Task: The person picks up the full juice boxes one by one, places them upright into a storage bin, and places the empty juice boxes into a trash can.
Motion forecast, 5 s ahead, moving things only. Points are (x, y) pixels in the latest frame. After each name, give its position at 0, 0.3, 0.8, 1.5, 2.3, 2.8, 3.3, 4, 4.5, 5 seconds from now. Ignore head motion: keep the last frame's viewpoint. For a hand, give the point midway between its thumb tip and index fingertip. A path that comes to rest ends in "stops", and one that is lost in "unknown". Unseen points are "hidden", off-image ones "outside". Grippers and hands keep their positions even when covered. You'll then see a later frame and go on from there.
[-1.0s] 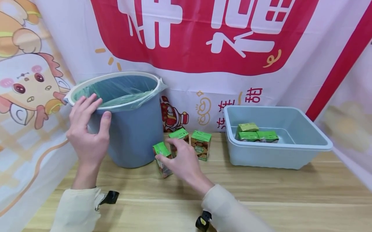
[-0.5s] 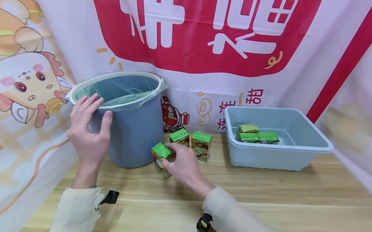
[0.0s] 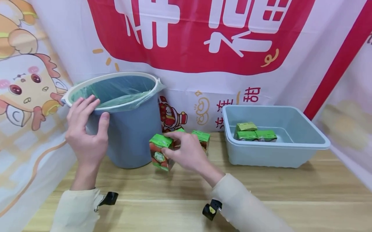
red juice box with green top: (162, 153) (163, 136) (166, 108) (157, 75) (136, 84) (133, 89) (133, 93) hidden hidden hidden
right hand: (160, 142) (164, 125) (173, 95) (172, 65) (144, 82) (137, 87) (136, 91) (136, 92) (144, 92) (177, 107)

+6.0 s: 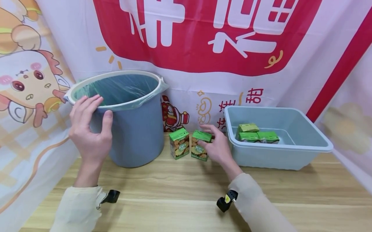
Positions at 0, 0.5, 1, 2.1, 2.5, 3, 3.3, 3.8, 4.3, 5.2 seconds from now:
pineapple juice box with green top: (201, 146) (198, 143) (195, 136) (183, 118) (179, 110) (176, 96) (174, 86) (161, 72) (149, 76) (134, 90)
right hand: (196, 134) (194, 133) (192, 124) (183, 104) (181, 95) (182, 83) (181, 73) (174, 61) (160, 68) (137, 89)

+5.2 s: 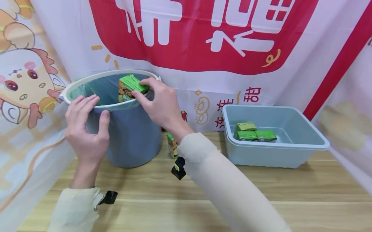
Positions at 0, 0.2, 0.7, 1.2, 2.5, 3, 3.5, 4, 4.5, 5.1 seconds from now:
pineapple juice box with green top: (173, 145) (173, 145) (173, 145) (173, 145) (179, 145) (178, 145) (178, 134) (175, 121) (170, 103) (166, 83)
right hand: (134, 88) (134, 90) (134, 92) (142, 91) (170, 137) (173, 137) (174, 124) (171, 111) (174, 92) (176, 73)

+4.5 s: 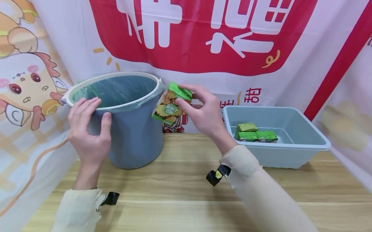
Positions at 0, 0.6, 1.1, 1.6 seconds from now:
pineapple juice box with green top: (171, 104) (167, 86) (155, 75) (145, 78)
right hand: (175, 93) (176, 74) (168, 66) (154, 70)

